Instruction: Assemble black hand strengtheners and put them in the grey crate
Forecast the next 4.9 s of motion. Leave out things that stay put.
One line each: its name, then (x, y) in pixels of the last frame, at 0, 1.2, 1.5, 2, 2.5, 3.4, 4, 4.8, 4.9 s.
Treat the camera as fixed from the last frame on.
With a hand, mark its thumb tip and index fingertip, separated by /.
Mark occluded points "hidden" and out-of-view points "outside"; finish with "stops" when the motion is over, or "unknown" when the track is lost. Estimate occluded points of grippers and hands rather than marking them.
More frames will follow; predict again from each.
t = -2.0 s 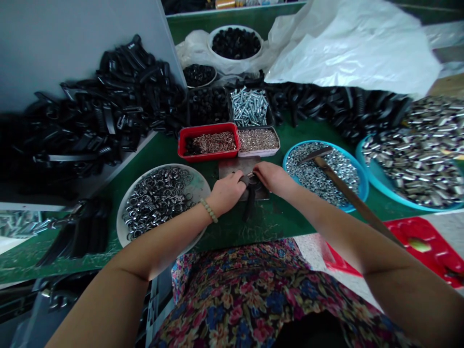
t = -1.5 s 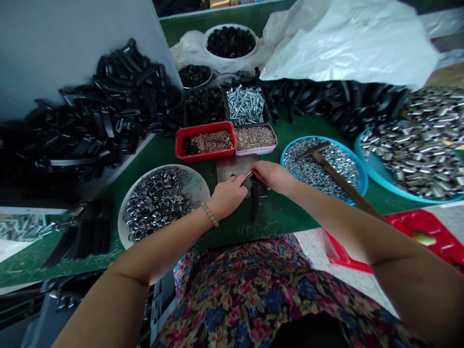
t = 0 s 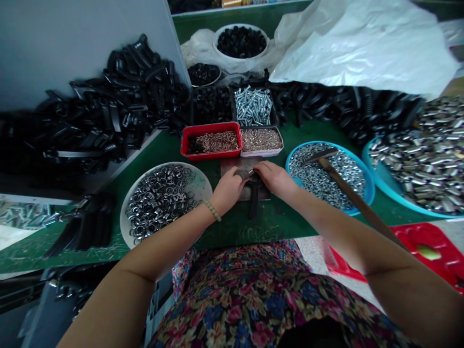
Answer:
wooden-handled hammer: (349, 191) (349, 191) (349, 191) (339, 184) (281, 180) (292, 194) (310, 195) stops
left hand: (247, 179)/(245, 180) (246, 193)/(245, 189) (246, 194)/(245, 189) (245, 194)/(241, 194) (244, 194)/(242, 195) (252, 133)/(250, 134) (253, 162)/(254, 162) (252, 184)/(248, 184) (251, 187)/(248, 187)
right hand: (257, 172)/(252, 172) (259, 174)/(253, 173) (255, 171)/(250, 170) (329, 186)/(331, 172) (283, 184)/(279, 170) (288, 196)/(284, 179) (299, 197)/(295, 184) (298, 200)/(294, 189) (298, 201)/(294, 189)

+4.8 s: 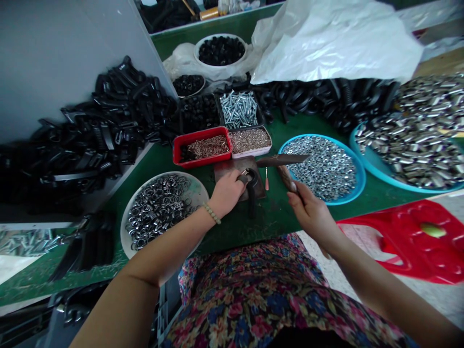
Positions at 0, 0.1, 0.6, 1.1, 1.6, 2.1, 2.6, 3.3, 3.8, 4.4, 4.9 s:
black hand strengthener: (249, 187) (250, 187) (244, 185) (242, 184) (239, 183) (250, 185) (243, 181) (56, 259) hidden hidden hidden
wooden-handled hammer: (294, 190) (295, 190) (274, 198) (326, 173) (332, 191) stops
silver bolt: hidden hidden hidden hidden hidden hidden hidden hidden (231, 118) (251, 145) (245, 191)
black adjustment knob: hidden hidden hidden hidden hidden hidden hidden hidden hidden (222, 132) (244, 184)
left hand: (245, 185)/(242, 185) (245, 188)/(242, 188) (228, 207)/(232, 198) (196, 164)/(196, 160) (205, 162)/(205, 157) (228, 185)/(225, 178) (230, 209)/(236, 203) (53, 252)/(47, 263) (164, 134)/(165, 134) (218, 130)/(219, 125) (247, 200)/(245, 177)
right hand: (289, 194)/(285, 184) (289, 195)/(285, 184) (276, 203)/(268, 180) (315, 181)/(318, 163) (246, 188)/(253, 186) (262, 185)/(267, 193) (255, 195)/(253, 183) (225, 103)/(239, 113) (229, 123)/(232, 121) (250, 150)/(253, 146) (241, 198)/(240, 194)

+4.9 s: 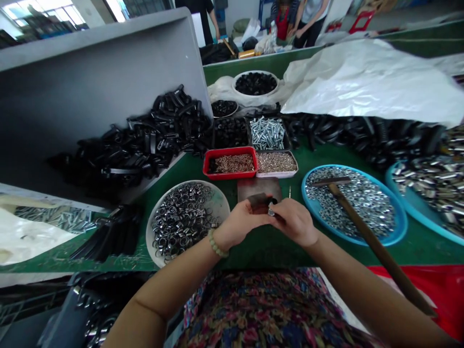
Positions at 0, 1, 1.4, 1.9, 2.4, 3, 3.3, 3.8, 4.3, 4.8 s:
silver bolt: (271, 211) (258, 212) (259, 226) hidden hidden (305, 208) (290, 211) (282, 197) (275, 211) (283, 206)
black adjustment knob: (273, 203) (261, 218) (264, 235) (370, 220) (367, 223) (313, 223) (301, 222) (291, 204) (284, 222) (294, 214)
left hand: (277, 220)/(274, 197) (209, 211)/(208, 213) (255, 221)/(252, 210) (336, 206)/(332, 208) (345, 221)/(342, 227) (300, 201)/(301, 196) (290, 207)/(286, 200) (281, 198)/(281, 192) (272, 211)/(273, 207) (265, 204)/(280, 201)
right hand: (267, 217)/(266, 212) (263, 221)/(259, 215) (273, 242)/(259, 237) (372, 225)/(371, 214) (367, 226)/(369, 218) (315, 227)/(309, 219) (305, 227)/(293, 218) (291, 203)/(286, 199) (288, 222)/(281, 217) (294, 220)/(292, 210)

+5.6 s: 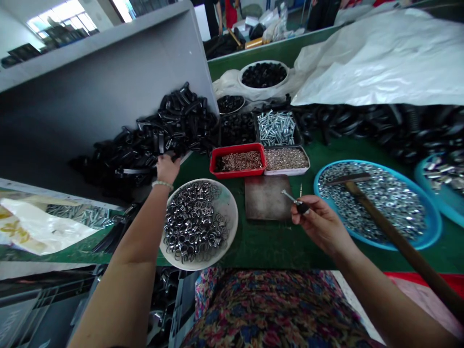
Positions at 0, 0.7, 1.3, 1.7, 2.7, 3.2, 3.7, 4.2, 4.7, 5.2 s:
silver bolt: (291, 198) (280, 212) (287, 210) (284, 214) (283, 205) (284, 206) (282, 215) hidden hidden hidden
black adjustment knob: (302, 208) (290, 221) (298, 218) (294, 220) (293, 213) (292, 214) (289, 224) (296, 244) (296, 232) (287, 229)
black slotted strengthener handle: hidden hidden hidden hidden hidden (177, 159) (262, 212) (275, 223) (272, 217) (265, 215)
left hand: (184, 155)/(185, 156) (278, 208)/(277, 200) (261, 203)/(277, 204) (282, 215)/(292, 209) (174, 169)/(175, 162) (188, 157)/(183, 146) (283, 206)/(270, 197) (294, 240)/(284, 218) (292, 227)/(278, 206) (288, 231)/(278, 205)
right hand: (306, 210)/(302, 204) (293, 223)/(284, 217) (303, 221)/(297, 214) (292, 219)/(287, 214) (297, 214)/(294, 208) (295, 216)/(291, 210) (294, 227)/(283, 217) (300, 249)/(287, 242) (302, 235)/(292, 219) (285, 233)/(278, 214)

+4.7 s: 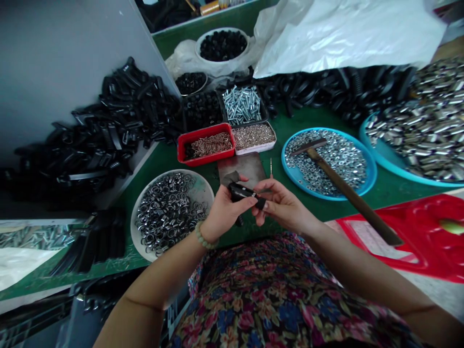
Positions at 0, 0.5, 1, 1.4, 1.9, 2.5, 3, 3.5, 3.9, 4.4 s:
wooden-handled hammer: (344, 188) (344, 188) (344, 188) (344, 188) (344, 188) (336, 173) (286, 179) (358, 169) stops
black slotted strengthener handle: (239, 193) (231, 193) (242, 184) (242, 180) (243, 181) (243, 181) (242, 180) (240, 165) (239, 163) (234, 174)
left hand: (256, 198)/(244, 182) (251, 203)/(243, 181) (241, 188)/(246, 178) (241, 190)/(244, 171) (245, 190)/(242, 170) (244, 190)/(241, 171) (242, 189)/(242, 170) (233, 153)/(242, 153) (250, 161)/(237, 152) (234, 155)/(231, 162)
right hand: (264, 204)/(258, 192) (249, 206)/(245, 190) (214, 147)/(214, 148) (217, 139)/(215, 138) (246, 168)/(246, 171) (313, 162)/(316, 152) (273, 171)/(266, 162) (410, 149)/(413, 150) (417, 148)/(432, 142) (454, 132)/(456, 144)

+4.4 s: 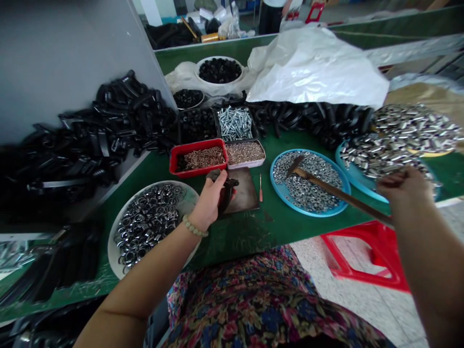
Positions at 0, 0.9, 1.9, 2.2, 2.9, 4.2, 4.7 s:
black slotted strengthener handle: (226, 189) (230, 188) (235, 188) (235, 189) (239, 189) (238, 191) (236, 219)
silver coil spring: hidden hidden hidden (402, 153) (250, 186) (231, 172) (240, 190)
black curved strengthener handle: hidden hidden hidden hidden hidden (363, 121) (273, 221)
left hand: (227, 171)/(224, 177) (240, 186)/(227, 176) (248, 193)/(235, 171) (248, 193)/(237, 175) (252, 193)/(247, 172) (242, 176)/(236, 179) (245, 195)/(237, 202)

